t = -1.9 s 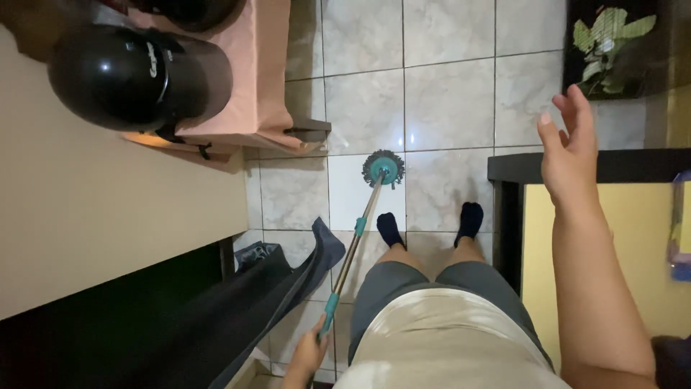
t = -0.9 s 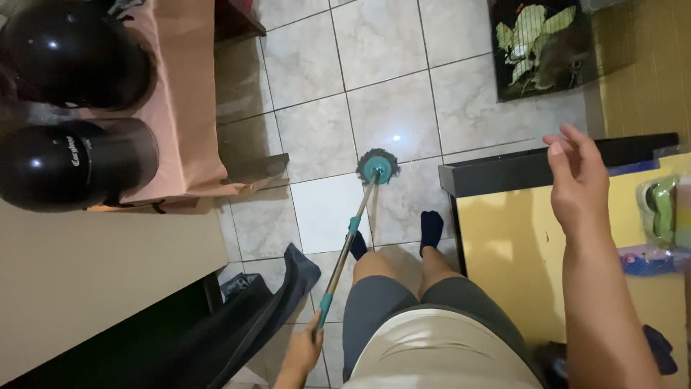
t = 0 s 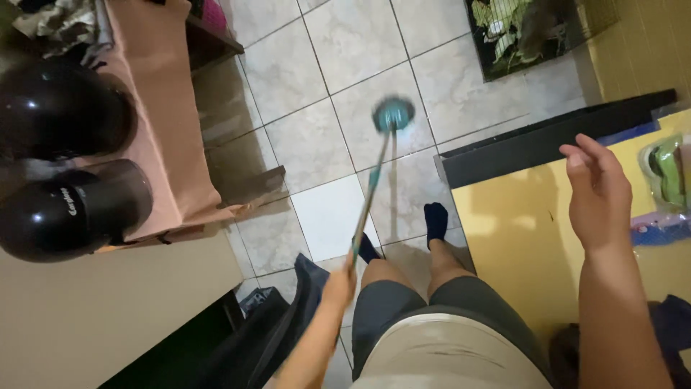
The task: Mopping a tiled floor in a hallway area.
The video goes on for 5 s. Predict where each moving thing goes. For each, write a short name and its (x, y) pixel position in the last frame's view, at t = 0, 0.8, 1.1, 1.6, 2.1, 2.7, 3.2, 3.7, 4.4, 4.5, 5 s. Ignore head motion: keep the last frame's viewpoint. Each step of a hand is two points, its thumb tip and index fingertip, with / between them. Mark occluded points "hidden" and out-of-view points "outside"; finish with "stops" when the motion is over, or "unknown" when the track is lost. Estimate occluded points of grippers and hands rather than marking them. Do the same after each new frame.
teal spin mop with metal handle: (374, 178) (412, 100) (407, 173) (413, 129) (380, 179) (501, 119) (410, 152) (386, 160) (411, 204) (408, 225) (428, 340)
left hand: (354, 267)/(351, 262) (392, 181)/(389, 166) (360, 252)/(363, 231) (377, 203)/(377, 187) (309, 239)/(318, 219) (422, 157)/(433, 147) (322, 196)/(336, 180) (344, 235)/(344, 215) (352, 310)/(353, 290) (329, 342)/(337, 322) outside
right hand: (575, 157)/(579, 137) (589, 172)/(593, 151) (597, 178)/(602, 158) (599, 186)/(607, 165) (618, 226)/(634, 214) (618, 268)/(639, 257) (612, 246)/(633, 232) (493, 213)/(500, 198) (422, 280)/(433, 260) (430, 308)/(443, 285) outside

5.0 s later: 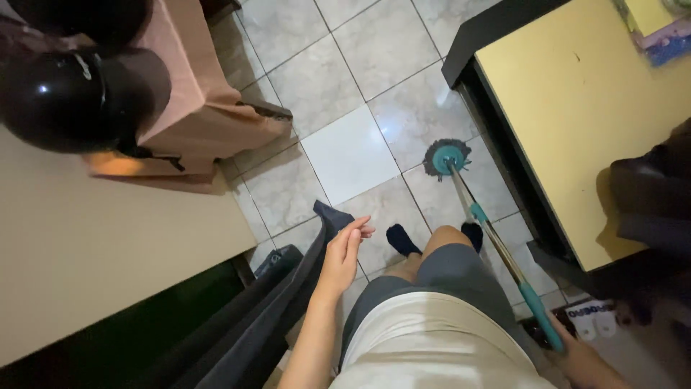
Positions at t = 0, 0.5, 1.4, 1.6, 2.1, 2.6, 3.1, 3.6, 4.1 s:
teal spin mop with metal handle: (478, 214) (437, 116) (509, 177) (505, 168) (530, 256) (440, 153) (486, 234) (407, 182) (408, 209)
left hand: (358, 230)/(368, 218) (405, 231)/(413, 214) (504, 259)/(511, 243) (509, 265)/(514, 248) (499, 273)/(504, 255) (486, 316)/(487, 293) (453, 317)/(455, 297) (383, 341)/(385, 319) (323, 354)/(328, 334)
right hand: (541, 345)/(545, 307) (480, 190)/(481, 166) (548, 269)/(555, 241) (542, 257)/(550, 228) outside/(630, 342) (483, 210)/(476, 187) (586, 332)/(569, 300) (457, 242)/(454, 221) (472, 285)/(471, 265)

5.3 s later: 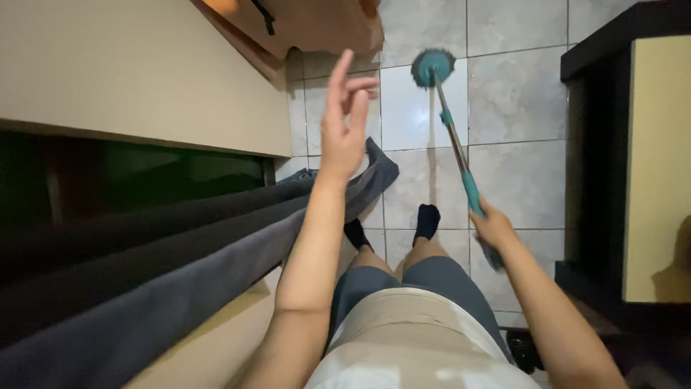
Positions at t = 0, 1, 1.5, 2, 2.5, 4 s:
teal spin mop with metal handle: (449, 125) (393, 140) (390, 173) (350, 150) (355, 128) (319, 189)
left hand: (364, 96)/(351, 58) (269, 127)/(248, 100) (236, 139)/(218, 114) (213, 170)/(188, 151) (193, 187)/(169, 169) (174, 199)/(151, 181)
right hand: (472, 218)/(480, 198) (425, 221)/(433, 203) (429, 268)/(437, 247) (389, 221)/(394, 200) (390, 203)/(397, 187) (356, 262)/(357, 240)

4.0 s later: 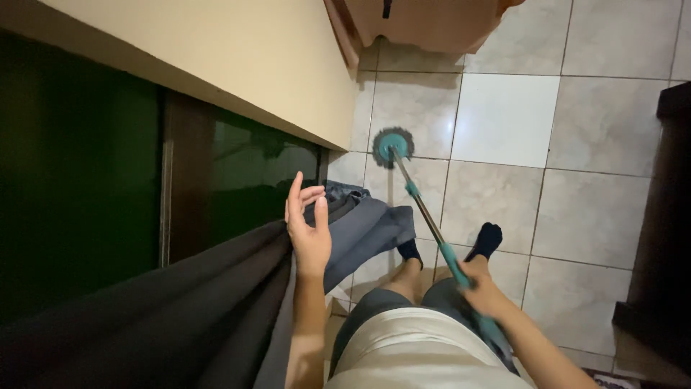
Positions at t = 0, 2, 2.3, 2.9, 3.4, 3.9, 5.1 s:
teal spin mop with metal handle: (417, 198) hidden hidden (597, 257) (603, 353) (688, 255) outside
left hand: (322, 198)/(301, 173) (584, 272)/(592, 242) (584, 298)/(593, 270) (552, 306)/(555, 277) (604, 305)/(614, 274) (669, 361)/(664, 328) outside

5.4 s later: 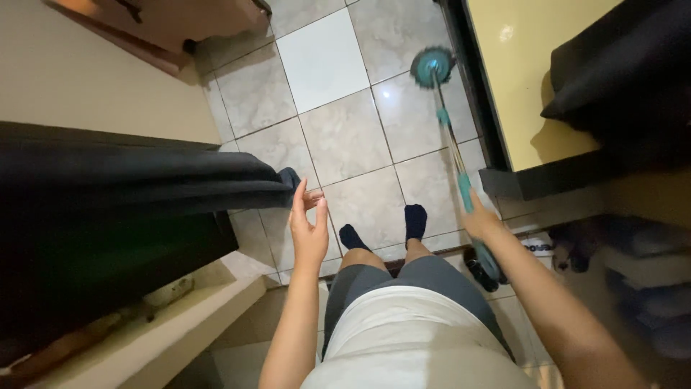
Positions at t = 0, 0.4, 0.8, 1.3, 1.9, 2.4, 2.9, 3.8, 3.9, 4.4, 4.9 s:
teal spin mop with metal handle: (446, 126) (435, 201) (385, 93) (406, 214) (329, 129) (335, 232) (279, 148) (256, 162) (257, 160) (259, 259) (229, 158)
left hand: (323, 199)/(305, 177) (315, 207)/(297, 186) (301, 211)/(281, 191) (278, 211)/(259, 191) (218, 249)/(197, 231) (202, 257)/(185, 238) (192, 275)/(173, 258) (297, 217)/(286, 208) (287, 225)/(273, 212) (268, 363)/(260, 345) (262, 210)/(253, 202)
right hand: (461, 213)/(474, 187) (485, 301)/(489, 272) (411, 170)/(418, 147) (473, 319)/(470, 286) (356, 197)/(363, 178) (377, 324)/(385, 298) (311, 209)/(319, 191) (270, 215)/(286, 222) (254, 224)/(268, 222) (324, 197)/(332, 188) (340, 203)/(346, 193)

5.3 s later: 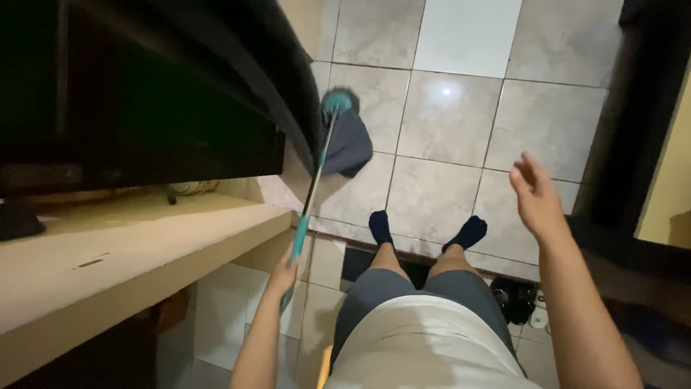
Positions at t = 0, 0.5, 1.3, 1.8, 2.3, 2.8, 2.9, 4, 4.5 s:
teal spin mop with metal handle: (321, 165) (309, 168) (329, 192) (372, 127) (391, 189) (551, 142) (577, 138) (600, 190) (603, 183)
left hand: (298, 261)/(292, 244) (307, 249)/(299, 236) (311, 292)/(302, 266) (342, 218)/(337, 195) (319, 269)/(316, 249) (435, 223)/(435, 199) (455, 219)/(456, 194) (479, 229)/(494, 209) (479, 216)/(491, 197)
right hand: (512, 172)/(522, 156) (478, 142)/(490, 119) (503, 168)/(516, 151) (510, 190)/(519, 173) (537, 220)/(543, 204) (647, 273)/(656, 258) (659, 280)/(666, 265) outside outside

